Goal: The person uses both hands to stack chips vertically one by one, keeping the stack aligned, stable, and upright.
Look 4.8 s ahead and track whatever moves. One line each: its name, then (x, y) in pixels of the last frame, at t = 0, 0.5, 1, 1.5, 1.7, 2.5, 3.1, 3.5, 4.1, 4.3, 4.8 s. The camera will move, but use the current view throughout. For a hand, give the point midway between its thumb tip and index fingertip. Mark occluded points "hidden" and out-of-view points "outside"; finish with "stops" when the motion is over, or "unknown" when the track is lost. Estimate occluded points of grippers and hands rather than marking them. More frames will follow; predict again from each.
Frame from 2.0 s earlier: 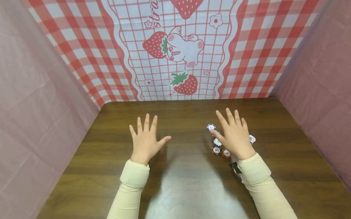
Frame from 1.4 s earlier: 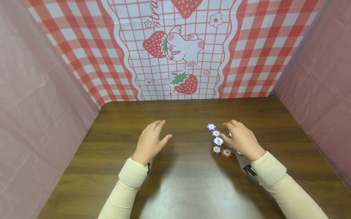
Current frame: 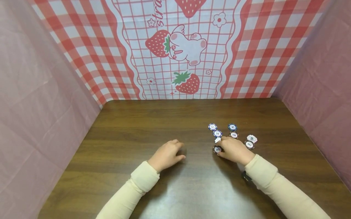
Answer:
black-rimmed poker chip: (218, 150) (217, 151) (213, 151) (206, 154) (202, 156) (196, 158) (193, 158) stops
left hand: (188, 150) (189, 154) (191, 155) (192, 155) (193, 155) (193, 158) stops
right hand: (220, 150) (221, 152) (217, 152) (210, 155) (206, 156) (201, 159) (199, 159) (198, 160) (199, 159) (203, 156) (219, 151)

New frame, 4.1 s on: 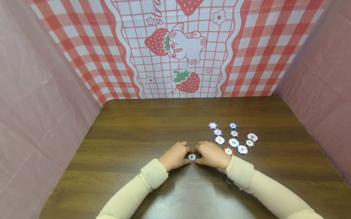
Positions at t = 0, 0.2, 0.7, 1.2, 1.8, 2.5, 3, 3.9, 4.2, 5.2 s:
red-rimmed poker chip: (228, 151) (228, 151) (228, 151) (227, 151) (228, 151) (225, 150) (216, 148) (197, 153) (195, 154) (193, 154)
right hand: (199, 158) (203, 155) (220, 149) (227, 150) (230, 152) (229, 151) (219, 148) (201, 153) (199, 154) (197, 156)

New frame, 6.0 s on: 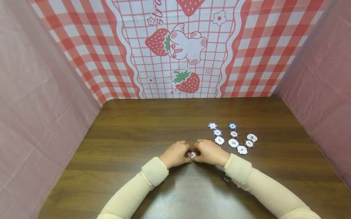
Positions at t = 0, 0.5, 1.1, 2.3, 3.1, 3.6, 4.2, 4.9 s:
white poker chip marked 5: (219, 141) (219, 141) (219, 141) (219, 140) (216, 140) (207, 142) (195, 149) (192, 153)
right hand: (196, 155) (205, 149) (221, 143) (223, 143) (222, 142) (210, 143) (199, 150) (195, 154)

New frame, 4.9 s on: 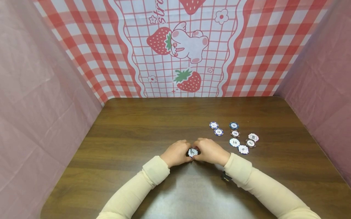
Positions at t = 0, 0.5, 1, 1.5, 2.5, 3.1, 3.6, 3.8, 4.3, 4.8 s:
blue-rimmed poker chip marked 10: (218, 132) (218, 132) (218, 132) (218, 132) (218, 131) (217, 131) (216, 134) (215, 134) (211, 139) (204, 144)
right hand: (197, 154) (198, 155) (198, 155) (200, 148) (220, 132) (222, 134) (222, 136) (220, 137) (215, 140) (208, 145)

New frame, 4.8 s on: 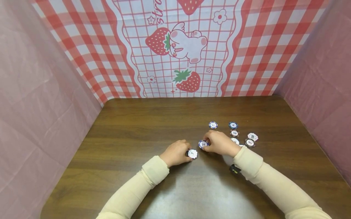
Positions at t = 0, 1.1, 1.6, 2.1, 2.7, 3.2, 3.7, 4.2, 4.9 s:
blue-rimmed poker chip marked 10: (203, 144) (194, 154) stops
right hand: (207, 144) (198, 155) (197, 154) (197, 154) (197, 153) (202, 142) (210, 128) (216, 126) (216, 125)

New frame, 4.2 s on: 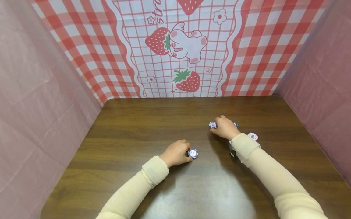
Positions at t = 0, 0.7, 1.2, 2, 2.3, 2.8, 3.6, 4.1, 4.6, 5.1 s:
blue-rimmed poker chip: (213, 125) (212, 125) (213, 125) (210, 129) (206, 134) (199, 144) (194, 152) stops
right hand: (216, 126) (216, 125) (217, 127) (213, 130) (209, 134) (202, 144) (197, 152) stops

